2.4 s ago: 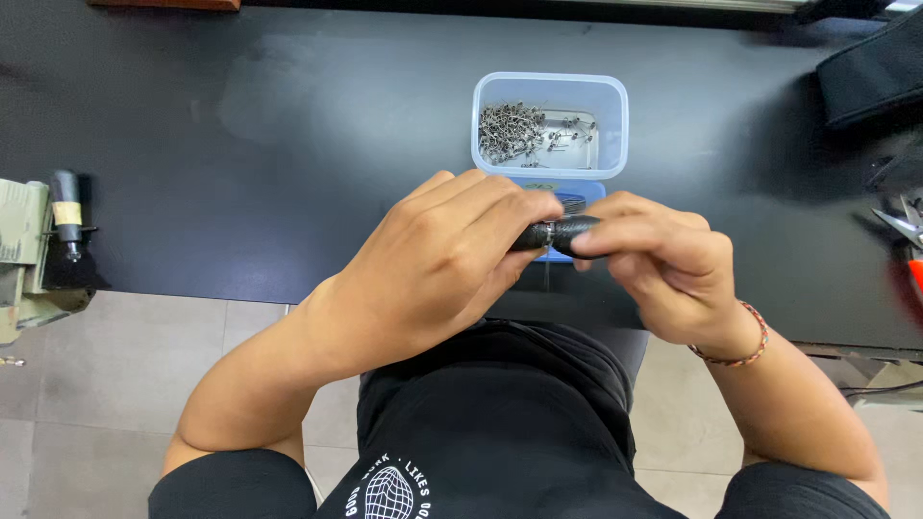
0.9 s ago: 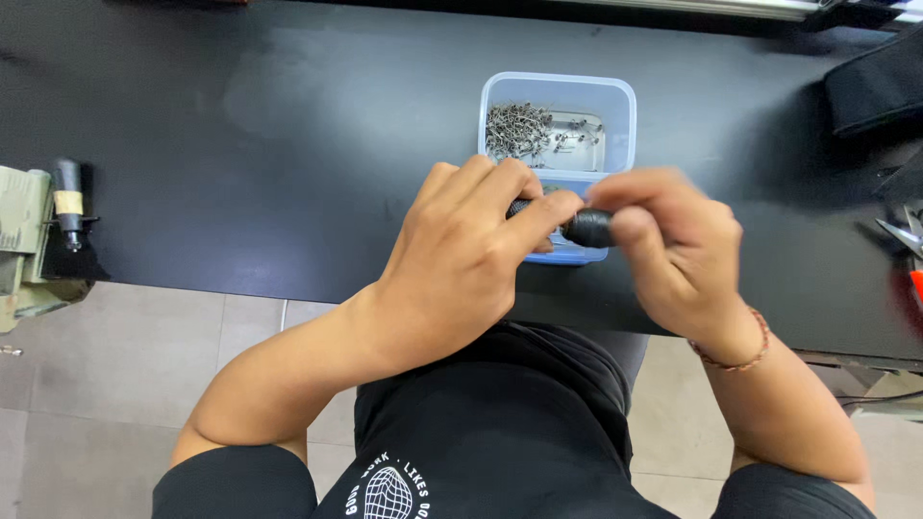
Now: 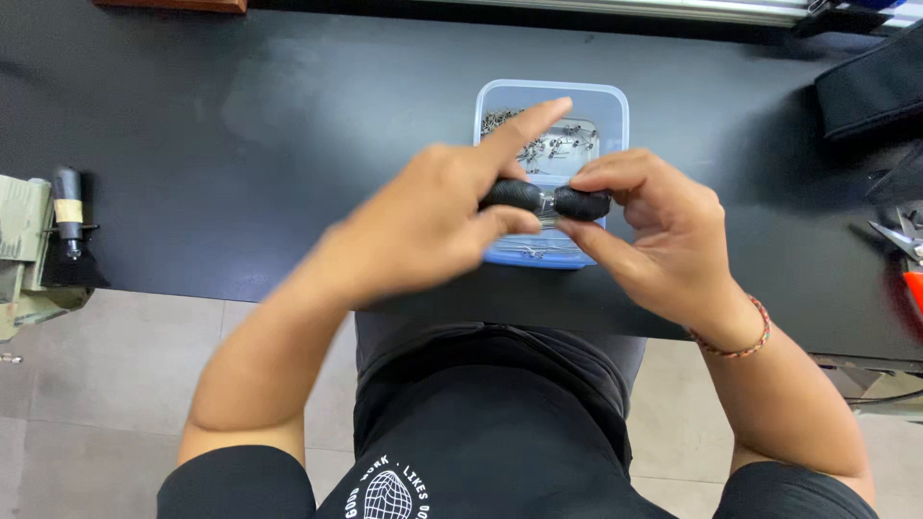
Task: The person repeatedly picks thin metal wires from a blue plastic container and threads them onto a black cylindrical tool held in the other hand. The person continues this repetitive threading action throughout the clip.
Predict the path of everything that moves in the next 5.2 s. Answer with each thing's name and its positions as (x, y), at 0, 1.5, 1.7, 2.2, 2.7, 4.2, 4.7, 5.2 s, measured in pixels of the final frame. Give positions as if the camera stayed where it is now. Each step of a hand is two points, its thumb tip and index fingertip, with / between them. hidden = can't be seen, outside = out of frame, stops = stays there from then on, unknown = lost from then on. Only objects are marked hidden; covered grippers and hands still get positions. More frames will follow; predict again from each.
black-handled tool with metal pin: (513, 198) (506, 273) (509, 253) (524, 233) (521, 226) (507, 214) (508, 213) (508, 202)
short black cylindrical winder: (581, 203) hidden (629, 248) (567, 235) (577, 232) (584, 228) (587, 229) (578, 210)
thin metal wire: hidden (541, 262) (539, 250) (534, 221) (547, 260) hidden hidden (544, 206)
left hand: (531, 225)/(563, 103) (523, 298)/(545, 271) (524, 272)/(540, 245) (508, 232)/(534, 218) (519, 234)/(537, 210) (497, 219)/(560, 203) (490, 219)/(571, 203) (523, 232)/(557, 104)
right hand: (563, 223)/(582, 187) (558, 243)/(553, 250) (570, 233)/(584, 192) (574, 263)/(578, 230) (584, 269)/(575, 218) (623, 204)/(581, 210) (625, 196)/(596, 265) (559, 229)/(578, 191)

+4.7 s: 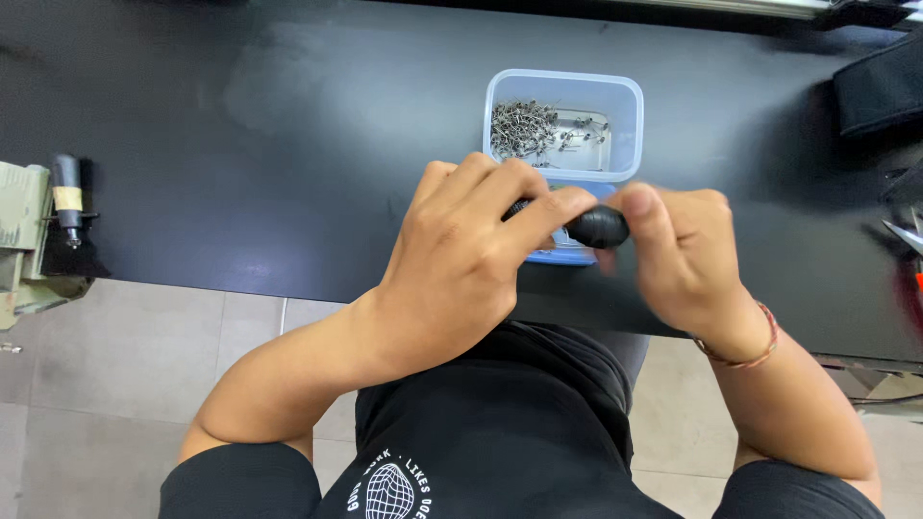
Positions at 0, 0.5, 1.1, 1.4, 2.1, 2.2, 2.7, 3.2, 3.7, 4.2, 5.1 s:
black-handled tool with metal pin: (518, 209) (517, 197) (469, 192) (476, 232) (518, 260) (525, 265) (529, 217) (542, 222) (567, 230) (553, 217) (553, 221)
short black cylindrical winder: (597, 226) (588, 206) hidden hidden (640, 248) (637, 247) (626, 242) (588, 223) (610, 228) (603, 222) (602, 220)
left hand: (499, 215)/(583, 200) (531, 228)/(570, 97) (482, 219)/(504, 116) (486, 256)/(512, 212) (535, 289)/(547, 258) (539, 290)/(556, 266) (522, 219)/(536, 206) (534, 227)/(553, 204) (577, 224)/(598, 198) (557, 204)/(587, 141) (534, 205)/(575, 182)
right hand: (639, 192)/(605, 262) (568, 226)/(588, 186) (580, 222)/(584, 230) (574, 205)/(583, 213) (570, 229)/(566, 238) (586, 238)/(562, 242) (613, 256)/(631, 252) (602, 234)/(597, 214) (649, 203)/(622, 282) (628, 208)/(608, 259) (599, 240)/(617, 197)

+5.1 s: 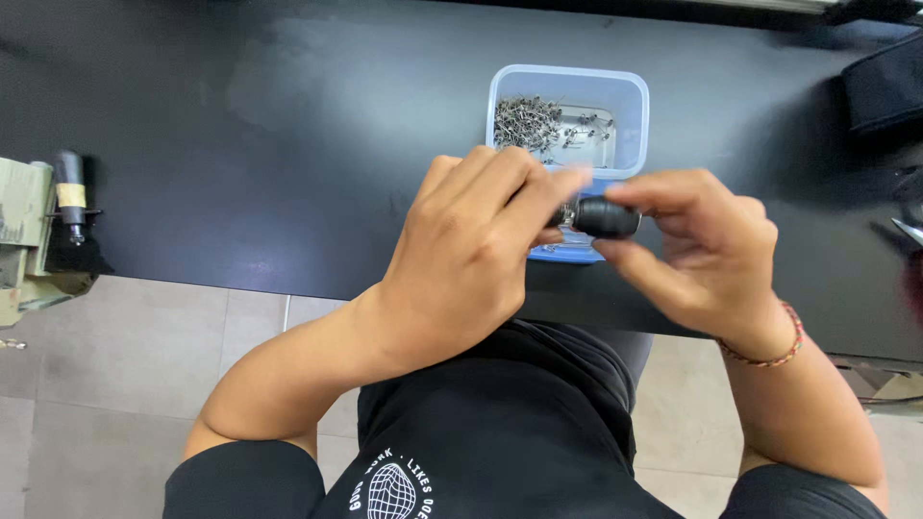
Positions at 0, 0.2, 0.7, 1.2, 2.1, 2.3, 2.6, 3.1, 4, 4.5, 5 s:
black-handled tool with metal pin: (557, 218) (561, 221) (551, 207) (473, 137) (529, 264) (539, 257) (538, 216) (542, 207) (569, 197) (558, 192) (558, 197)
short black cylindrical winder: (606, 218) (613, 223) (605, 212) hidden hidden hidden (619, 237) (620, 208) (620, 201) (613, 198) (613, 203)
thin metal wire: hidden hidden hidden hidden (570, 242) (576, 229) (552, 203) (555, 200) (589, 198) (578, 193) (578, 199)
left hand: (537, 202)/(579, 178) (540, 204)/(608, 168) (548, 191)/(595, 129) (469, 152)/(495, 77) (544, 299)/(569, 263) (558, 281)/(575, 253) (532, 223)/(549, 202) (540, 217)/(553, 188) (582, 198)/(599, 154) (566, 181)/(594, 96) (574, 193)/(599, 117)
right hand: (602, 238)/(621, 194) (643, 176)/(631, 281) (585, 239)/(607, 189) (550, 230)/(580, 233) (590, 241)/(567, 250) (595, 226)/(577, 227) (605, 254)/(625, 236) (630, 232)/(640, 202) (640, 197)/(598, 210) (625, 204)/(614, 203) (624, 211)/(616, 197)

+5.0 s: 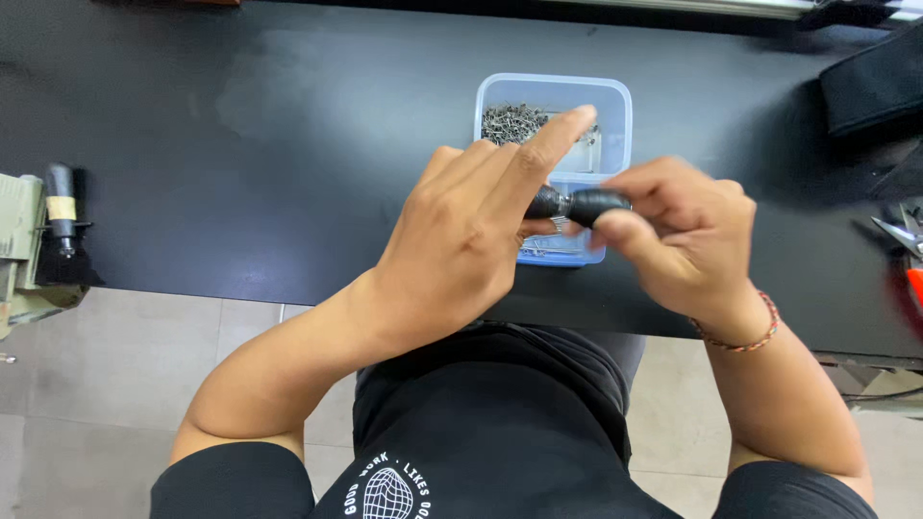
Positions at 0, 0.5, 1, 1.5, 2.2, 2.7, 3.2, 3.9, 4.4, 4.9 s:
black-handled tool with metal pin: (542, 203) (537, 205) (535, 205) (460, 142) (485, 244) (520, 266) (525, 221) (534, 226) (544, 218) (548, 220)
short black cylindrical winder: (597, 208) (595, 209) (589, 211) hidden hidden hidden (621, 248) (582, 227) (593, 221) (602, 226)
thin metal wire: hidden hidden hidden hidden hidden (548, 268) (549, 249) (549, 225) (552, 259) (564, 226)
left hand: (559, 199)/(579, 125) (545, 200)/(579, 128) (535, 189)/(567, 125) (462, 164)/(485, 80) (510, 269)/(517, 234) (538, 292)/(557, 264) (520, 227)/(542, 206) (521, 230)/(549, 206) (545, 209)/(577, 182) (540, 202)/(583, 144)
right hand: (608, 216)/(601, 202) (598, 218)/(599, 198) (561, 232)/(586, 189) (538, 213)/(549, 206) (566, 216)/(562, 211) (583, 251)/(559, 252) (634, 262)/(627, 252) (601, 240)/(592, 211) (624, 176)/(606, 287) (641, 190)/(634, 297)

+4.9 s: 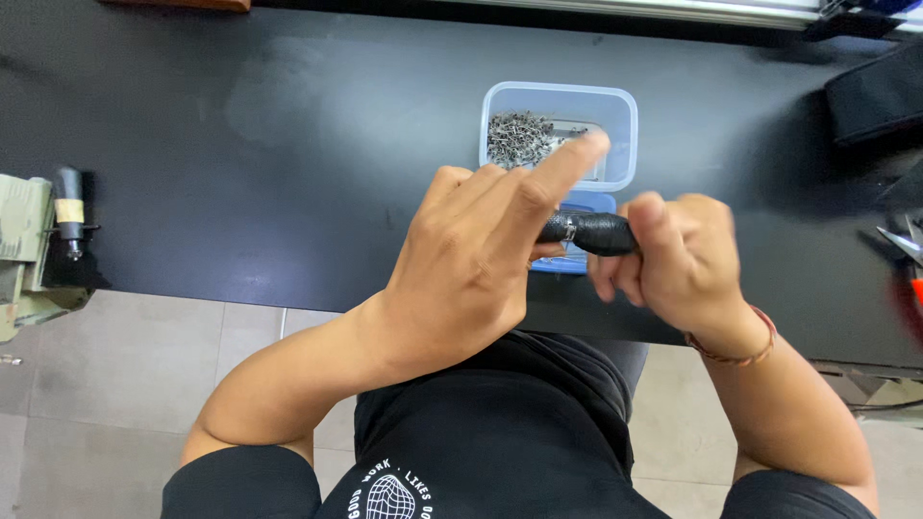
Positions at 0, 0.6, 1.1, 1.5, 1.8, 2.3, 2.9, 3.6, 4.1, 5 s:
black-handled tool with metal pin: (552, 228) (519, 214) (517, 213) (539, 220) (453, 132) (468, 202) (522, 275) (529, 228) (541, 236) (523, 211)
short black cylindrical winder: (606, 234) (606, 232) (605, 232) (594, 225) (642, 185) hidden hidden (599, 232) (584, 234) (606, 226)
thin metal wire: hidden hidden hidden hidden hidden hidden (552, 282) (541, 216) (558, 236) (563, 261)
left hand: (544, 209)/(589, 153) (514, 215)/(588, 206) (521, 217)/(585, 206) (538, 201)/(577, 157) (450, 149)/(483, 72) (485, 227)/(510, 162) (541, 311)/(558, 272) (526, 230)/(538, 214) (534, 244)/(553, 218) (516, 204)/(586, 198)
right hand: (645, 198)/(638, 305) (636, 183)/(619, 284) (629, 178)/(622, 286) (568, 252)/(593, 208) (611, 184)/(642, 177) (570, 207)/(567, 208) (582, 250)/(573, 252) (613, 247)/(615, 224) (614, 261)/(585, 254) (638, 175)/(622, 280)

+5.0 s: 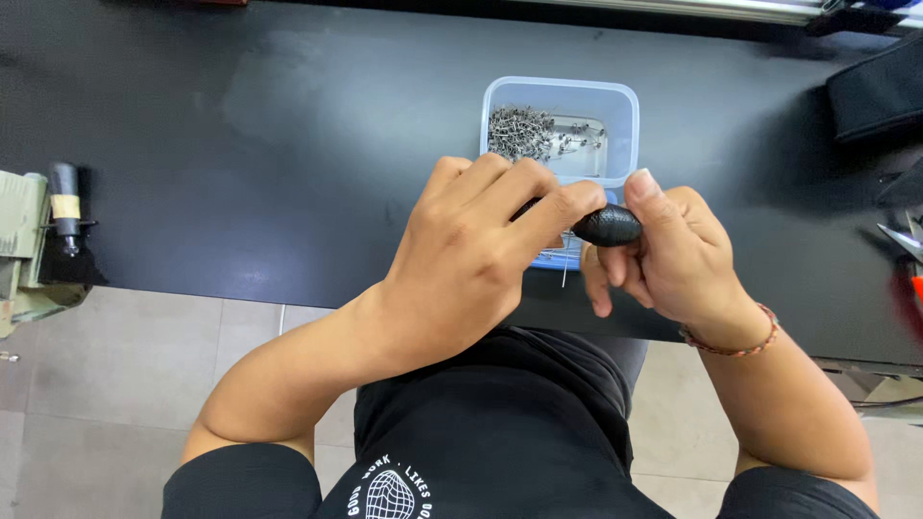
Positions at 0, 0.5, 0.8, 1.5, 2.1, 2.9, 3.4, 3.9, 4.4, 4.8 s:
black-handled tool with metal pin: (525, 209) (520, 205) (548, 213) (538, 205) (477, 191) (516, 272) (532, 268) (535, 218) (541, 227) (554, 228)
short black cylindrical winder: (607, 225) (604, 224) (597, 215) (595, 208) hidden hidden hidden (612, 221) (589, 226) (600, 232)
thin metal wire: (564, 259) (565, 237) (561, 212) (559, 206) hidden hidden hidden hidden hidden hidden
thin metal wire: hidden hidden hidden hidden hidden (556, 272) (558, 266) (556, 244) (555, 223) (571, 230)
left hand: (518, 203)/(589, 197) (520, 206)/(587, 196) (541, 206)/(571, 159) (496, 215)/(580, 125) (496, 217)/(516, 134) (536, 317)/(544, 271) (548, 291)/(570, 261) (524, 216)/(542, 205) (535, 231)/(556, 211) (557, 232)/(571, 201)
right hand: (640, 174)/(623, 279) (630, 173)/(616, 284) (587, 239)/(609, 189) (576, 233)/(599, 186) (565, 223)/(588, 232) (592, 249)/(575, 254) (586, 250)/(566, 249) (610, 241)/(618, 197) (606, 246)/(610, 210) (635, 206)/(607, 285)

